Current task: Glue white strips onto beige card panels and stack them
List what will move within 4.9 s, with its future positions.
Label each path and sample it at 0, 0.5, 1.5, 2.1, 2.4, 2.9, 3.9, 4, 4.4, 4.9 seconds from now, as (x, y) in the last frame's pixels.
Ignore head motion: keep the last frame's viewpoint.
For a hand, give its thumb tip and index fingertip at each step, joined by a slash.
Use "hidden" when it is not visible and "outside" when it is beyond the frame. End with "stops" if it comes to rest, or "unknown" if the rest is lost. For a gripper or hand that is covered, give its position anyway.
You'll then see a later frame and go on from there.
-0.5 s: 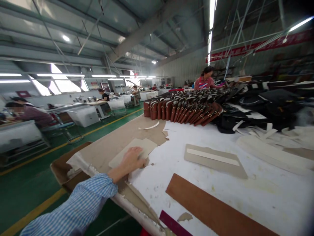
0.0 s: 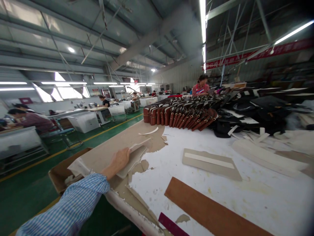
beige card panel: (135, 147) (193, 183) outside outside outside outside outside outside outside outside
left hand: (135, 152)/(133, 149) (181, 167)/(184, 176) outside outside outside outside outside outside outside outside

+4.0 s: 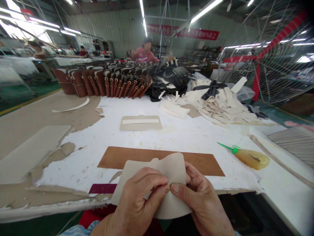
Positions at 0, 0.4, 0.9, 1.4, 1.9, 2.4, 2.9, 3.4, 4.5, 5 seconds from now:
beige card panel: (152, 184) (150, 181) (126, 187) (127, 189) (126, 189) (127, 186) (129, 183) (140, 170) (163, 169) (162, 167)
left hand: (166, 184)/(170, 184) (161, 187)/(161, 196) (133, 198)/(141, 191) (133, 205)/(138, 195) (136, 209)/(139, 201) (140, 209)/(139, 207) (139, 208)/(142, 208) (159, 193)/(157, 191) (149, 189)/(156, 181) (149, 189)/(154, 178)
right hand: (172, 186)/(170, 161) (167, 185)/(170, 161) (140, 217)/(136, 189) (144, 197)/(146, 179) (143, 201)/(144, 177) (142, 203)/(146, 186) (147, 190)/(146, 185) unknown

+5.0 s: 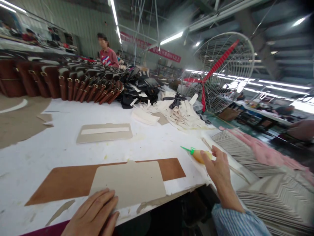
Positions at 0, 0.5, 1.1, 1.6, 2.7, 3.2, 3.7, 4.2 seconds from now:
beige card panel: (130, 184) (128, 184) (129, 184) (128, 184) (129, 184) (123, 191) (118, 191) (118, 190)
glue bottle with green nozzle: (201, 156) (205, 157) (183, 180) (174, 182) (174, 181) (157, 181) (113, 188) (109, 185)
left hand: (112, 216)/(119, 199) (115, 215)/(120, 199) (116, 215)/(122, 199) (116, 214)/(122, 198) (115, 214)/(122, 198) (91, 215)/(102, 204) (93, 214)/(101, 201) (93, 215)/(101, 201)
right hand: (200, 152)/(209, 148) (201, 154)/(211, 152) (186, 179)/(190, 169) (179, 181)/(182, 171) (177, 180)/(178, 171) (163, 178)/(169, 168) (135, 183)/(139, 172) (130, 180)/(133, 171)

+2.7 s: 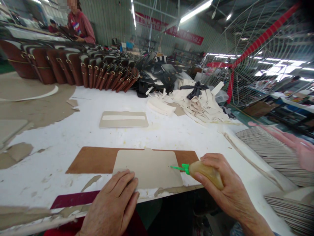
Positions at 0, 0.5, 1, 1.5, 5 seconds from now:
beige card panel: (147, 168) (146, 174) (141, 173) (142, 172) (147, 170)
glue bottle with green nozzle: (205, 173) (188, 169) (158, 169) (154, 166) (219, 151)
left hand: (135, 192)/(140, 180) (115, 190)/(123, 182) (116, 189)/(122, 179) (116, 189)/(122, 179) (96, 185)/(95, 163)
right hand: (197, 172)/(199, 163) (182, 167)/(188, 159) (153, 168)/(158, 158) (149, 165)/(152, 157) (163, 134)/(168, 144)

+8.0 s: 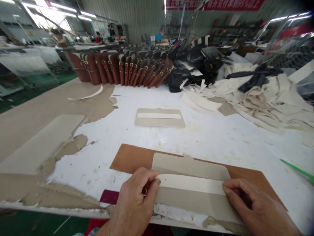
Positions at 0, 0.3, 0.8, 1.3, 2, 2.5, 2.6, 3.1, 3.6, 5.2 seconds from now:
beige card panel: (191, 187) (191, 187) (191, 187) (191, 187) (190, 183) (190, 182) (190, 182) (190, 185) (186, 167) (161, 120)
beige card panel: (44, 142) (44, 142) (44, 142) (44, 142) (44, 142) (44, 142) (44, 142) (44, 142) (44, 142) (23, 146)
white strip: (191, 184) (192, 182) (191, 181) (191, 181) (189, 179) (188, 179) (188, 178) (188, 178) (182, 160) (161, 117)
left hand: (155, 179)/(160, 181) (153, 174)/(157, 167) (154, 173)/(157, 165) (154, 173)/(158, 164) (159, 191)/(170, 185) (176, 201)/(168, 175) (173, 197)/(167, 175) (149, 194)/(154, 174) (134, 167)/(136, 149) (56, 148)/(53, 143)
right hand: (225, 190)/(226, 191) (224, 190)/(225, 191) (227, 189)/(226, 193) (228, 189)/(227, 193) (236, 193)/(218, 183) (240, 213)/(218, 183) (236, 208)/(217, 183) (226, 194)/(223, 179) (220, 152)/(222, 145) unknown

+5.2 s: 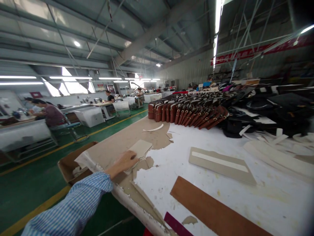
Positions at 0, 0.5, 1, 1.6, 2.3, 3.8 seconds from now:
beige card panel: (136, 153) (129, 135) (192, 184) outside outside outside
left hand: (138, 159)/(137, 154) (126, 138)/(123, 135) (175, 163)/(175, 169) outside outside outside

